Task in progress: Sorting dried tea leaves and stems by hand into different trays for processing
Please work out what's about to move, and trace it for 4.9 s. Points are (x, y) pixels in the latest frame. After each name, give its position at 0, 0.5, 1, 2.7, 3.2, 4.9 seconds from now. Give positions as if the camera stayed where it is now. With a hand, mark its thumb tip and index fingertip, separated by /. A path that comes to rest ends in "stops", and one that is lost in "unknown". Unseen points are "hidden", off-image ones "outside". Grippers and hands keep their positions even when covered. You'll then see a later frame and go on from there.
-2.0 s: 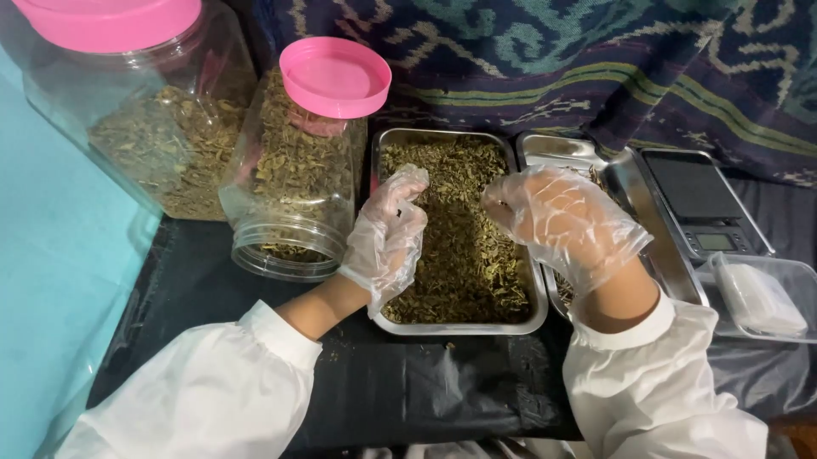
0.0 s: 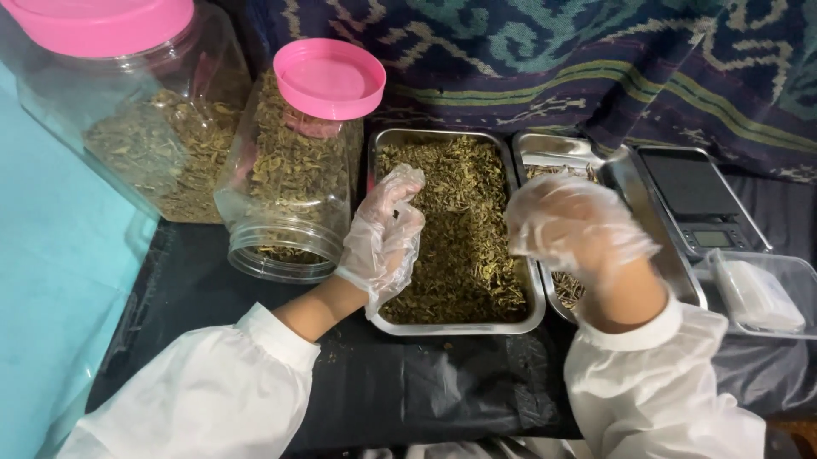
left hand: (417, 221)/(415, 186) (410, 204)/(417, 182) (417, 216)/(417, 187) (416, 211)/(417, 186) (411, 196)/(418, 183) (414, 214)/(418, 185)
right hand: (528, 220)/(532, 224) (524, 210)/(519, 216) (592, 203)/(608, 187) (519, 190)/(525, 196) (496, 183)/(478, 184) (478, 263)/(471, 263)

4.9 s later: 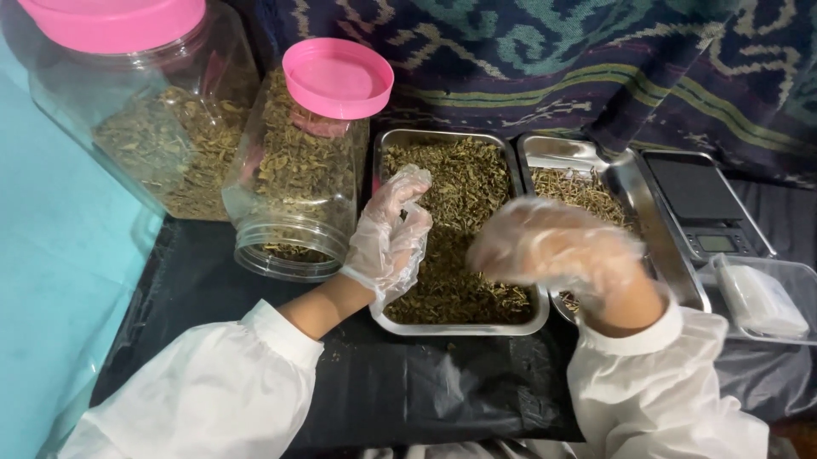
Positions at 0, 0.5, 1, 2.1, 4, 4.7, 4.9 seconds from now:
left hand: (420, 214)/(424, 186) (412, 196)/(422, 185) (424, 216)/(425, 187) (410, 198)/(424, 188) (414, 210)/(422, 187) (426, 226)/(425, 191) (426, 222)/(427, 191)
right hand: (484, 264)/(476, 264) (494, 207)/(484, 168) (484, 256)/(471, 211) (476, 220)/(471, 221) (515, 207)/(501, 198) (609, 198)/(599, 201) (612, 210)/(585, 196)

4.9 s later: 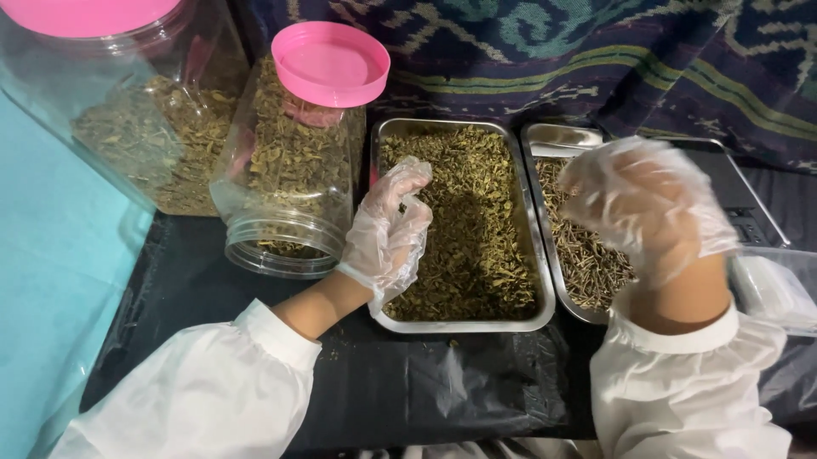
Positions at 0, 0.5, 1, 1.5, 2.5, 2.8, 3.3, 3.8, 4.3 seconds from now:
left hand: (424, 217)/(424, 184) (417, 209)/(423, 182) (416, 196)/(423, 174) (409, 194)/(423, 175) (417, 216)/(424, 182) (421, 210)/(422, 181) (415, 204)/(422, 184) (421, 210)/(425, 181) (424, 215)/(423, 184)
right hand: (621, 202)/(592, 187) (517, 202)/(524, 219) (513, 227)/(497, 221) (489, 223)/(472, 216) (486, 284)/(499, 295) (466, 233)/(456, 232) (524, 213)/(509, 219) (567, 268)/(518, 274) (468, 247)/(467, 244)

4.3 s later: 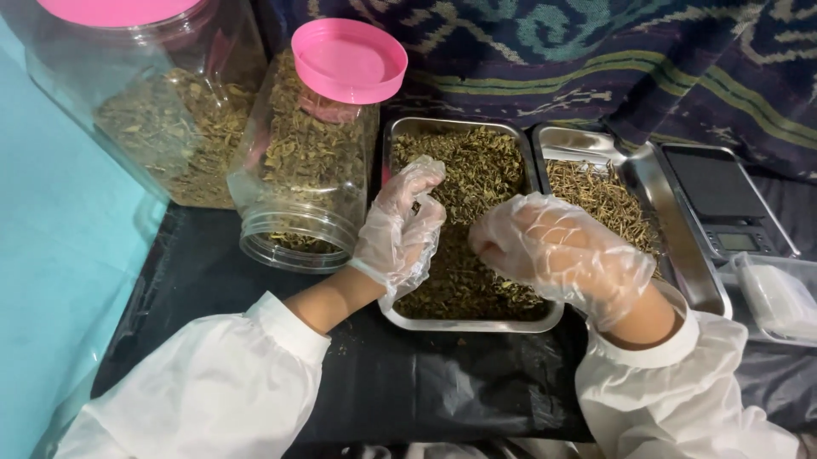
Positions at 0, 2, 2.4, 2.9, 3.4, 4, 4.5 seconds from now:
handful of dried tea leaves: hidden (466, 300) (469, 193) (465, 202) (474, 233) (515, 188) (485, 240)
left hand: (436, 210)/(437, 179) (430, 201)/(435, 174) (438, 220)/(434, 183) (421, 196)/(430, 168) (430, 203)/(429, 164) (435, 210)/(430, 165) (429, 190)/(434, 164)
right hand: (480, 243)/(478, 240) (493, 308)/(503, 313) (475, 221)/(528, 221) (491, 246)/(468, 165) (494, 248)/(469, 212) (512, 178)/(519, 135) (508, 201)/(501, 204)

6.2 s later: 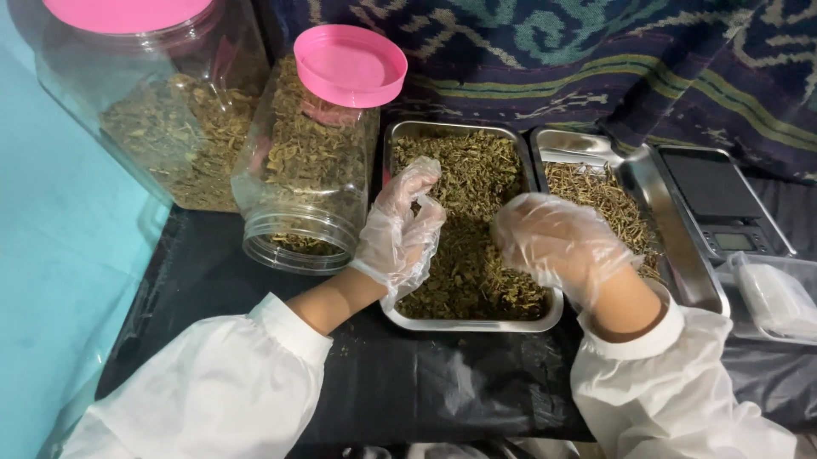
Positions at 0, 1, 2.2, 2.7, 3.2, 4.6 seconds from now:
pinch of dried tea stems: hidden (516, 222) (561, 196) hidden hidden hidden
right hand: (528, 239)/(525, 229) (525, 223)/(505, 216) (580, 174)/(582, 183) (531, 195)/(526, 195) (516, 219)/(499, 208) (497, 201)/(490, 200)

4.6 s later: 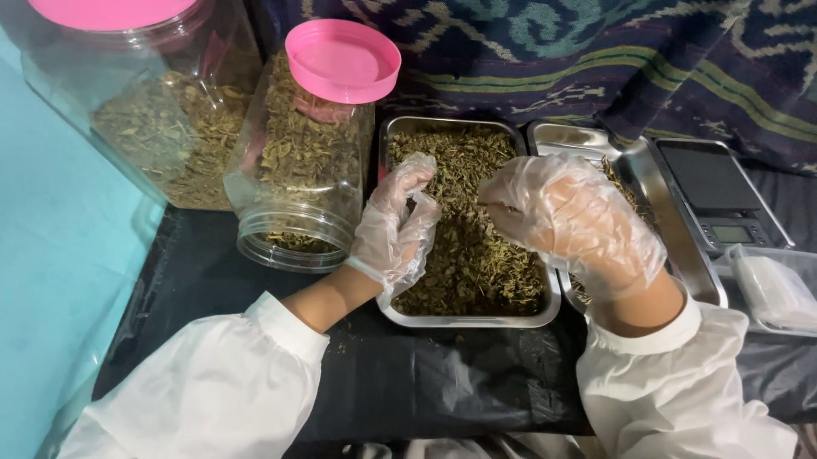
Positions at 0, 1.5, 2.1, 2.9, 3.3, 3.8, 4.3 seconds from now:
pinch of dried tea stems: hidden hidden (500, 216) (511, 200) (516, 206) (568, 201) hidden
left hand: (431, 210)/(428, 172) (431, 208)/(427, 174) (404, 179)/(421, 169) (427, 205)/(428, 176) (432, 210)/(431, 177) stops
right hand: (491, 199)/(485, 198) (676, 192)/(636, 182) (509, 207)/(497, 202) (528, 211)/(509, 192) (520, 207)/(523, 203) (586, 188)/(583, 175) (539, 220)/(558, 228)

